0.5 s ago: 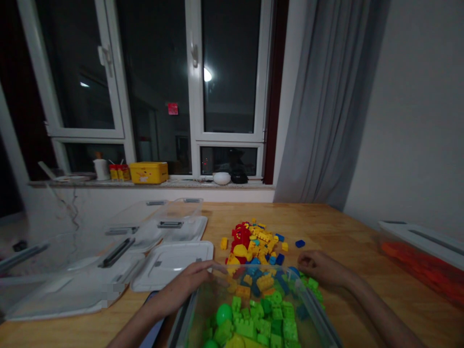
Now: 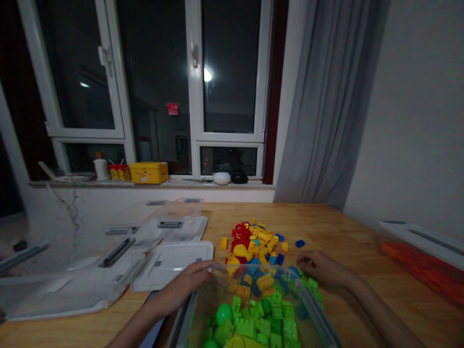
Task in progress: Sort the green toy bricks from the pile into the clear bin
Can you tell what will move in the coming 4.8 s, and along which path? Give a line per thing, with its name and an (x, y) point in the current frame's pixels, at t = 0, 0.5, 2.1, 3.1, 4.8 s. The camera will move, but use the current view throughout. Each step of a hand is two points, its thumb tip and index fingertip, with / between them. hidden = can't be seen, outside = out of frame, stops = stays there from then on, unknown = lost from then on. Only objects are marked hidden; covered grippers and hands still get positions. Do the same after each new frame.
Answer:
light green toy brick: (302, 274) (302, 271) (283, 261) (273, 296) (273, 296)
right hand: (304, 268)/(298, 270) (311, 269)/(297, 266) (289, 259)/(287, 256) unknown

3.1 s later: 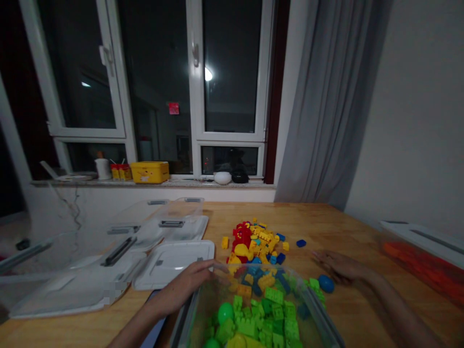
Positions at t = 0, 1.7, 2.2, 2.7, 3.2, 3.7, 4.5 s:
light green toy brick: (314, 284) (314, 284) (310, 281) (307, 265) (298, 255) (281, 272) hidden

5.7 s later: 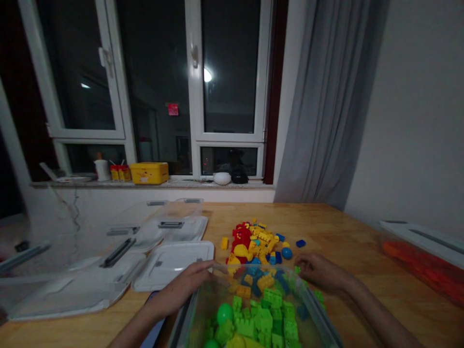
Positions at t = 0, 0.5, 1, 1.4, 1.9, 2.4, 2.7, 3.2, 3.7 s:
small light green toy brick: (297, 271) (289, 248) (288, 269) hidden hidden hidden hidden hidden hidden
small light green toy brick: hidden hidden hidden hidden hidden hidden hidden (289, 256) (290, 270)
right hand: (304, 273)/(297, 271) (294, 254)/(289, 245) (296, 277)/(286, 263) (294, 257)/(291, 256) (293, 277)/(288, 275) (295, 283)/(291, 280) (297, 284)/(293, 285) (292, 256)/(290, 258) (293, 268)/(287, 268)

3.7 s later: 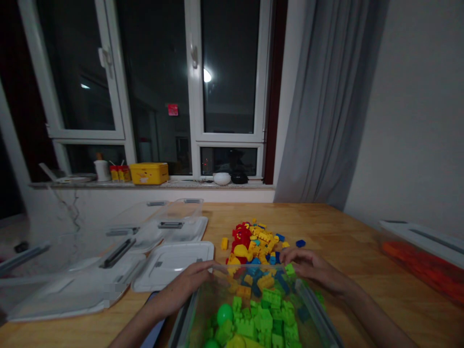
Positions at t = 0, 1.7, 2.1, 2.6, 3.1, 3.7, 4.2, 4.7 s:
right hand: (293, 268)/(287, 268) (288, 283)/(284, 278) (294, 262)/(286, 258) (290, 253)/(283, 251) (288, 260)/(284, 256) (281, 273)/(273, 269) (279, 270)/(273, 264) unknown

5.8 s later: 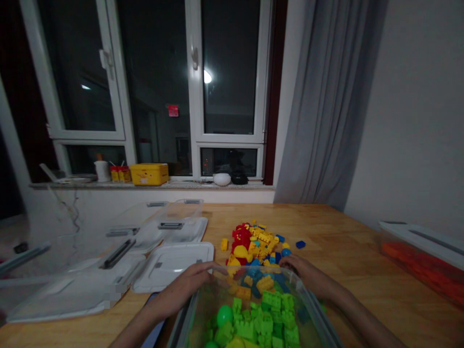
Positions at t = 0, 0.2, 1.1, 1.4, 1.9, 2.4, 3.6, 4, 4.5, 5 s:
small light green toy brick: hidden hidden hidden hidden (285, 255) (281, 272) hidden hidden hidden hidden
light green toy brick: hidden hidden hidden hidden hidden hidden (315, 285) (304, 275) (288, 262) (284, 272)
right hand: (286, 279)/(280, 273) (286, 280)/(281, 274) (285, 279)/(282, 275) (286, 276)/(282, 270) (285, 256)/(282, 251) (285, 271)/(281, 267) (306, 277)/(303, 273) (300, 255)/(297, 250) (290, 254)/(282, 251) (291, 272)/(283, 259)

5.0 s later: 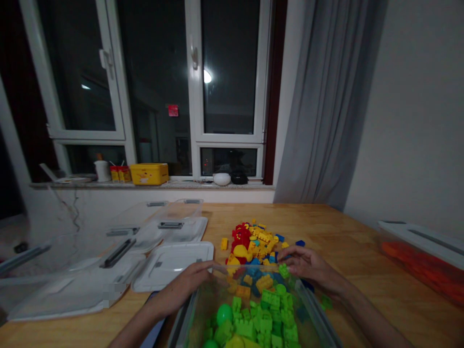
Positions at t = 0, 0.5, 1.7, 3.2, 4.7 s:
light green toy brick: (283, 272) (290, 304) stops
right hand: (290, 271)/(282, 259) (288, 256)/(287, 258) (304, 269)/(296, 265) (292, 271)/(291, 274) (293, 277)/(287, 269)

